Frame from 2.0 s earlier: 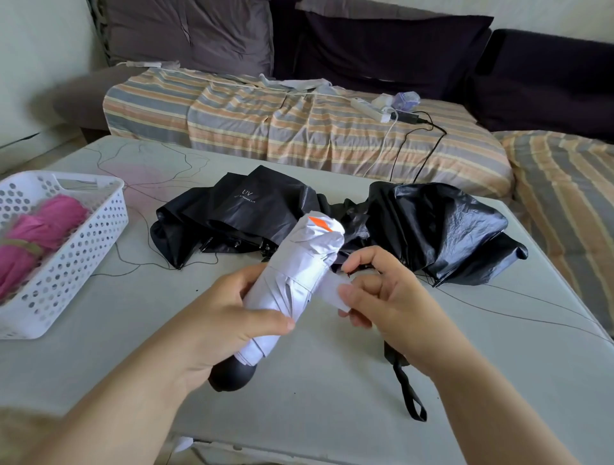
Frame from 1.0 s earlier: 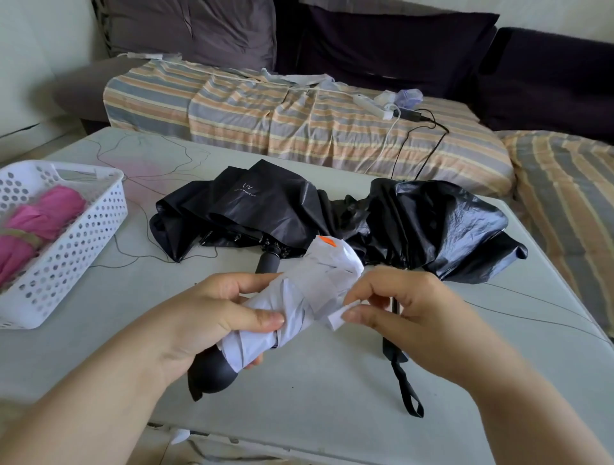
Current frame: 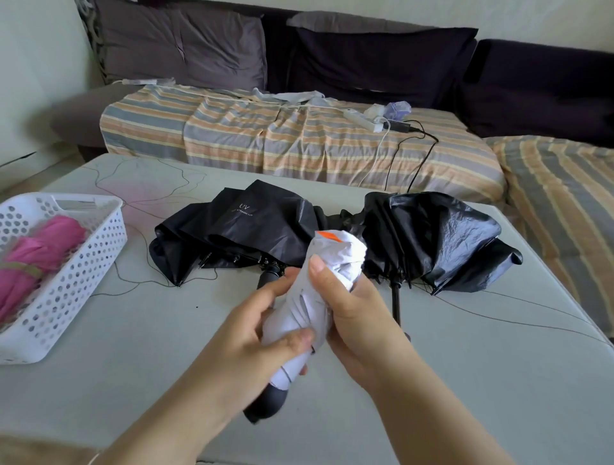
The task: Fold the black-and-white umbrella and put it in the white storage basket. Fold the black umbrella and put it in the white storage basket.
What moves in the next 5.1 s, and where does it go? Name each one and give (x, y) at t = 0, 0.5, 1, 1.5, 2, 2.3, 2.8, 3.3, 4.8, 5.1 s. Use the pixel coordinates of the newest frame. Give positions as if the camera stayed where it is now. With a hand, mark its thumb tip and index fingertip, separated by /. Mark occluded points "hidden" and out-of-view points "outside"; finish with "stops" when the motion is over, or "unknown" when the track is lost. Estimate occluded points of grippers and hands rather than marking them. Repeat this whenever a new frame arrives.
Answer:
white folding umbrella with black handle: (305, 314) (232, 281) outside (61, 260) (58, 255) stops
glossy black umbrella with green lining: (414, 244) (414, 244) (414, 244) (414, 244) (414, 244) (414, 244) (413, 233) (370, 176) (373, 233) (379, 236)
left hand: (313, 335)/(313, 279) (188, 280)/(208, 328) outside (41, 272)/(42, 278) (214, 222)/(216, 203) (305, 285)/(304, 265) (342, 284)/(349, 282) (358, 264)/(370, 277) (355, 321)/(345, 340) (314, 248)/(296, 250)
right hand: (306, 263)/(294, 260) (217, 235)/(258, 213) (14, 163)/(59, 179) (133, 213)/(115, 229) (313, 236)/(307, 227) (397, 305)/(417, 298) (389, 293)/(389, 306) (333, 299)/(333, 280) (368, 239)/(374, 211) (382, 247)/(389, 212)

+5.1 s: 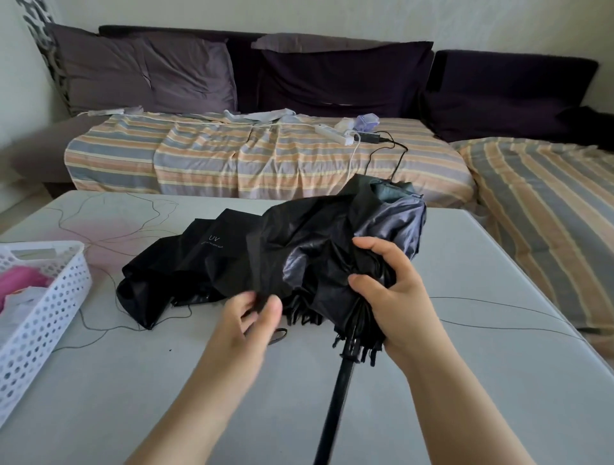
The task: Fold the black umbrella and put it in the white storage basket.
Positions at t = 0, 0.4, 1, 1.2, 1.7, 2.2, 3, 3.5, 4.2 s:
glossy black umbrella with green lining: (345, 264) (330, 269) (306, 280) (310, 279) (300, 290) (298, 297) (326, 282) (316, 284) (315, 280)
left hand: (278, 287)/(264, 286) (279, 298)/(296, 294) (295, 332)/(306, 322) (291, 316)/(302, 303) (287, 315)/(282, 303) (276, 307)/(290, 291) (262, 317)/(272, 318) (300, 359)/(305, 339) (293, 349)/(302, 334)
right hand: (349, 275)/(350, 242) (325, 291)/(325, 249) (285, 318)/(289, 270) (292, 304)/(307, 258) (285, 328)/(284, 271) (271, 320)/(287, 284) (326, 292)/(340, 254) (315, 301)/(336, 255) (296, 310)/(361, 252)

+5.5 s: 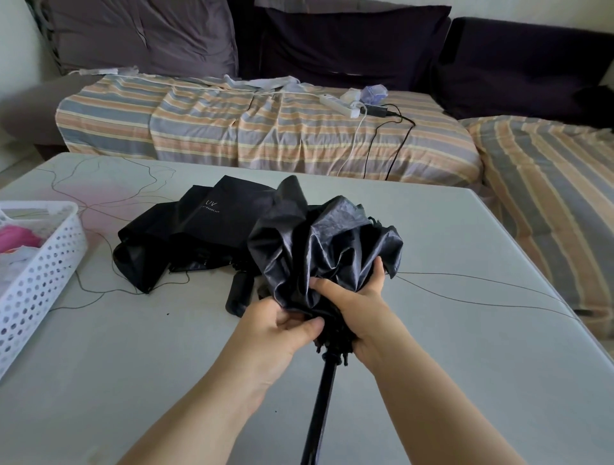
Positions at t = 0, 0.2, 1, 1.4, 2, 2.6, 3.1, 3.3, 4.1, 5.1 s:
glossy black umbrella with green lining: (324, 261) (324, 265) (315, 266) (313, 265) (319, 256) (384, 237) (393, 234) (381, 233) (356, 239) (324, 236)
left hand: (322, 322)/(326, 306) (325, 285)/(320, 324) (281, 290)/(288, 281) (292, 320)/(289, 280) (296, 307)/(302, 273) (314, 374)/(279, 375) (298, 359)/(282, 357) (309, 366)/(296, 360) (301, 358)/(296, 355) (292, 348)/(282, 339)
right hand: (300, 285)/(362, 247) (302, 284)/(359, 246) (307, 289)/(336, 242) (289, 291)/(302, 264) (299, 298)/(304, 263) (351, 251)/(379, 246) (364, 253)/(392, 247) (347, 250)/(378, 239) (330, 269)/(359, 246) (298, 271)/(325, 240)

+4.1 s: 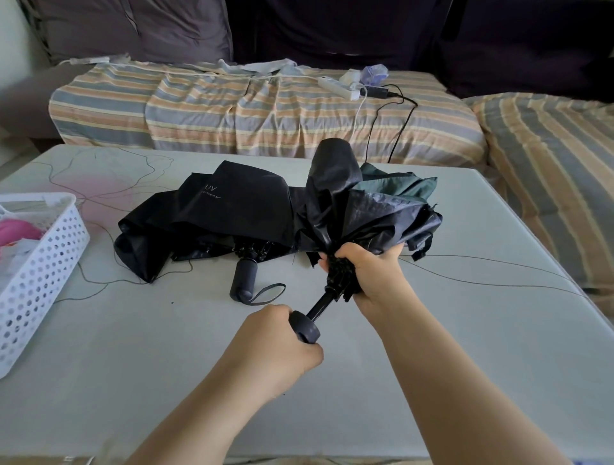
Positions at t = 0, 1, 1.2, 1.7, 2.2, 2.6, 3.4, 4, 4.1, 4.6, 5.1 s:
glossy black umbrella with green lining: (360, 221) (327, 219) (334, 215) (337, 221) (346, 221) (347, 214) (348, 206) (345, 204) (347, 204) (349, 210) (341, 217)
left hand: (308, 341)/(303, 339) (298, 332)/(288, 324) (290, 322)/(283, 314) (292, 313)/(282, 298) (303, 365)/(300, 339) (337, 313)/(307, 335) (327, 304)/(296, 302) (342, 309)/(302, 319) (346, 333)/(307, 327) (333, 304)/(313, 282) (317, 291)/(318, 276)
right hand: (334, 253)/(363, 228) (302, 255)/(329, 223) (301, 253)/(321, 229) (303, 259)/(316, 243) (304, 255)/(342, 243) (321, 248)/(320, 241) (321, 234)/(307, 229) (313, 233)/(319, 220) (314, 233)/(322, 221) (322, 239)/(313, 232) (328, 241)/(305, 243)

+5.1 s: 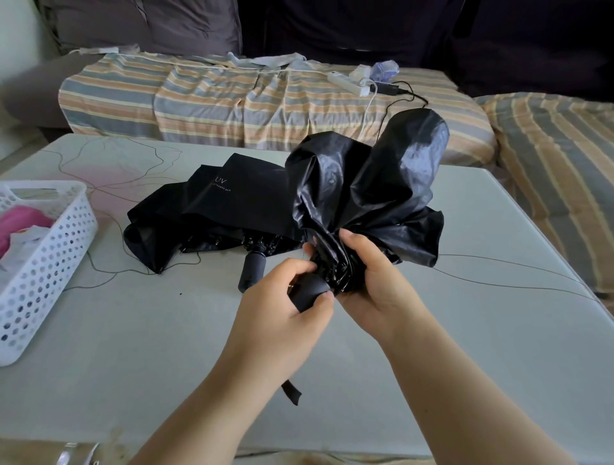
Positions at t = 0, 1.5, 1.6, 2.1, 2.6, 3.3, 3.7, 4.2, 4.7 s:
glossy black umbrella with green lining: (357, 211) (320, 226) (321, 226) (317, 223) (310, 219) (347, 200) (357, 193) (360, 189) (348, 187)
left hand: (331, 285)/(332, 270) (292, 269)/(301, 271) (289, 267)/(296, 267) (278, 263)/(293, 257) (303, 276)/(299, 264) (324, 299)/(324, 329) (338, 299)/(337, 330) (335, 299)/(328, 326) (316, 277)/(329, 309)
right hand: (342, 235)/(318, 237) (293, 264)/(291, 258) (300, 262)/(292, 257) (302, 265)/(290, 256) (300, 266)/(283, 253) (317, 242)/(316, 226) (325, 234)/(328, 220) (329, 232)/(320, 221) (313, 237)/(315, 240)

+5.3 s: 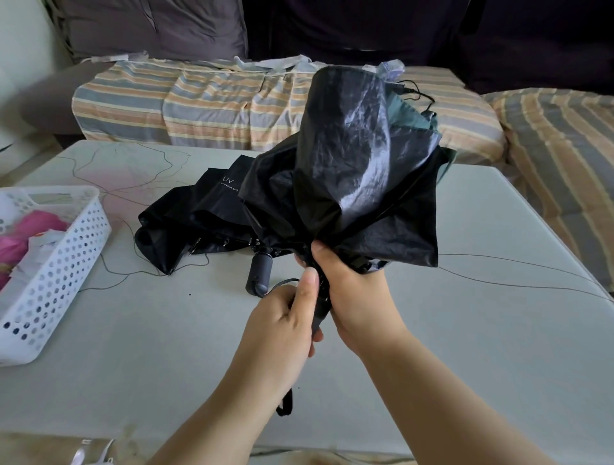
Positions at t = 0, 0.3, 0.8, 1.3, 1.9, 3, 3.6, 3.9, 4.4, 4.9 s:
glossy black umbrella with green lining: (341, 197) (349, 199) (337, 206) (332, 213) (344, 227) (363, 222) (386, 208) (381, 207) (376, 204) (394, 205)
left hand: (304, 263)/(317, 311) (309, 277)/(308, 304) (310, 271)/(319, 309) (313, 273)/(317, 311) (323, 281)/(313, 319) (346, 287)/(342, 315) (338, 295)/(327, 328) (342, 302)/(330, 327) (346, 301)/(328, 329) (352, 308)/(335, 321)
right hand: (311, 244)/(304, 236) (314, 243)/(311, 241) (302, 235)/(315, 232) (312, 257)/(307, 215) (315, 240)/(333, 207) (347, 249)/(415, 186) (365, 233)/(449, 178) (357, 226)/(448, 180) (346, 229)/(419, 178) (369, 236)/(454, 181)

